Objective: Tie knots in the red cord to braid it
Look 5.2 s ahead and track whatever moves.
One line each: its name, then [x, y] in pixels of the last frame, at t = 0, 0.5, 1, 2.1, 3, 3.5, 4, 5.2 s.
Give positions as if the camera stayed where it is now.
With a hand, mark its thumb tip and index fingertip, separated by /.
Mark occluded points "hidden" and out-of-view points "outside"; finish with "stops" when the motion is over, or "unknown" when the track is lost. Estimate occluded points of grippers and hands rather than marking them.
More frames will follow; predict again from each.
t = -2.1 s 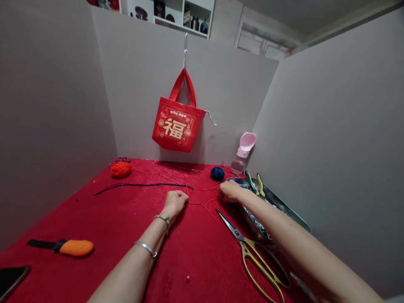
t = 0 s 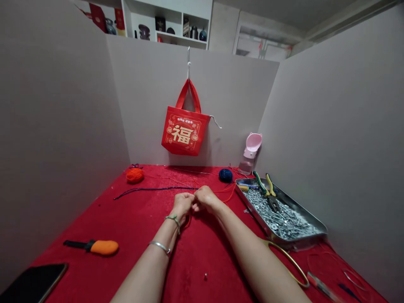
left hand: [195, 198]/[196, 201] [199, 198]/[196, 202] [197, 204]/[199, 203] [196, 199]/[194, 192] [198, 196]/[198, 199] [199, 197]/[199, 199] [198, 196]/[198, 198] [199, 204]/[200, 206]

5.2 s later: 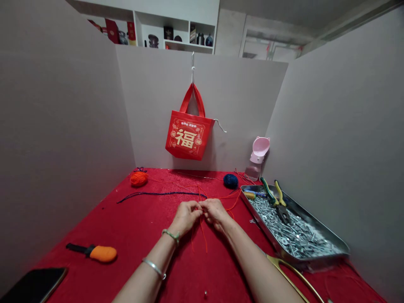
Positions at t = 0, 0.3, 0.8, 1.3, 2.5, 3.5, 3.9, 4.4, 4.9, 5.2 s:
red cord: [201, 212] [203, 216] [202, 215] [203, 215] [204, 216] [201, 216] [204, 213] [205, 213] [199, 204] [199, 212]
left hand: [201, 211]/[202, 213] [193, 211]/[197, 212] [190, 189]/[189, 191] [176, 174]/[178, 175] [203, 207]/[207, 210] [200, 204]/[195, 206] [203, 204]/[200, 206] stops
right hand: [200, 205]/[204, 207] [203, 207]/[206, 208] [201, 206]/[204, 208] [202, 206]/[205, 207] [204, 206]/[207, 206] [204, 210]/[206, 213] [204, 209]/[206, 212] [210, 210]/[215, 214] [191, 226]/[192, 228] [203, 204]/[202, 206]

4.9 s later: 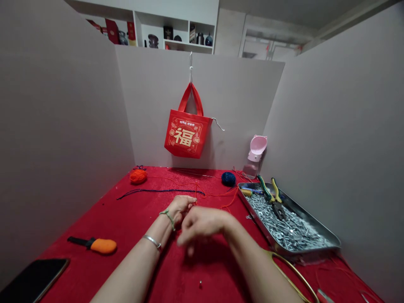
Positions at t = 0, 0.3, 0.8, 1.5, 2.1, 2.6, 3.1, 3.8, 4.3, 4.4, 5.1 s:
red cord: [196, 200] [196, 208] [197, 210] [197, 213] [199, 212] [199, 213] [199, 213] [201, 211] [196, 212] [197, 195] [198, 212]
left hand: [197, 201]/[194, 203] [199, 199]/[197, 203] [196, 204]/[196, 207] [193, 214]/[194, 221] [180, 204]/[182, 202] [197, 207]/[198, 201] [199, 202]/[197, 206] [201, 201]/[200, 203] unknown
right hand: [188, 220]/[189, 223] [200, 201]/[199, 202] [199, 205]/[198, 207] [198, 204]/[202, 205] [199, 205]/[205, 208] [198, 204]/[205, 208] [200, 208]/[204, 209] [207, 210]/[210, 212] [184, 248]/[186, 247] [188, 226]/[193, 229] [200, 205]/[200, 207]

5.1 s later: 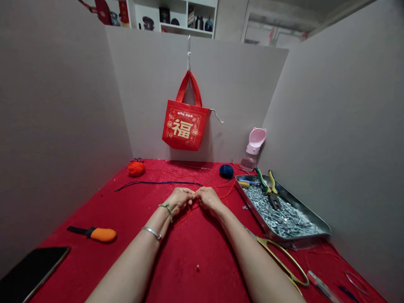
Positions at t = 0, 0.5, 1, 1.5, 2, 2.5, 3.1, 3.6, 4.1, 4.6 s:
left hand: [195, 195]/[195, 196] [197, 195]/[195, 198] [194, 206]/[196, 211] [174, 192]/[179, 187] [192, 198]/[196, 198] [194, 193]/[188, 195] [195, 193]/[193, 194] [196, 192]/[194, 193] [194, 196]/[194, 198] [194, 197]/[194, 200]
right hand: [198, 196]/[197, 198] [198, 198]/[199, 197] [196, 194]/[201, 196] [196, 194]/[201, 196] [196, 194]/[200, 196] [196, 198]/[197, 200] [203, 205]/[204, 208] [202, 193]/[201, 192] [196, 197]/[196, 198] [197, 198]/[197, 198]

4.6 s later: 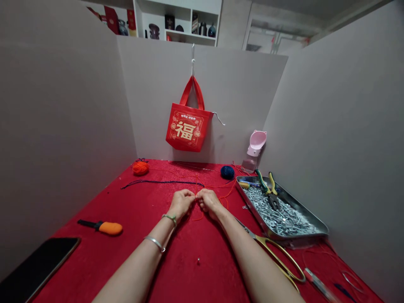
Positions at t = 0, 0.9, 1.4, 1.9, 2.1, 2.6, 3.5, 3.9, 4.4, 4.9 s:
right hand: [199, 197]/[199, 196] [198, 193]/[201, 195] [198, 193]/[199, 195] [195, 196]/[198, 198] [194, 198]/[199, 200] [197, 200]/[199, 201] [187, 225]/[185, 224] [203, 191]/[203, 190] [197, 196]/[196, 200] [198, 195]/[198, 197]

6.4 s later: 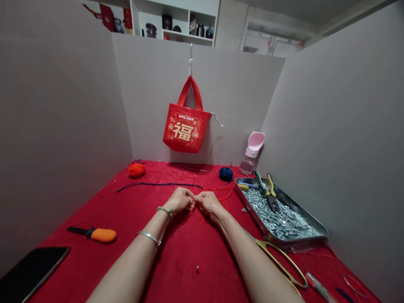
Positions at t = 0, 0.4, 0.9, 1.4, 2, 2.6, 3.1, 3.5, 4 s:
left hand: [192, 202]/[196, 199] [190, 195]/[192, 199] [195, 198]/[194, 199] [194, 197]/[193, 197] [194, 198]/[194, 200] [194, 201]/[194, 202] [187, 206]/[188, 211] unknown
right hand: [194, 196]/[198, 201] [194, 204]/[198, 206] [202, 202]/[203, 205] [184, 223]/[192, 224] [195, 199]/[196, 201] stops

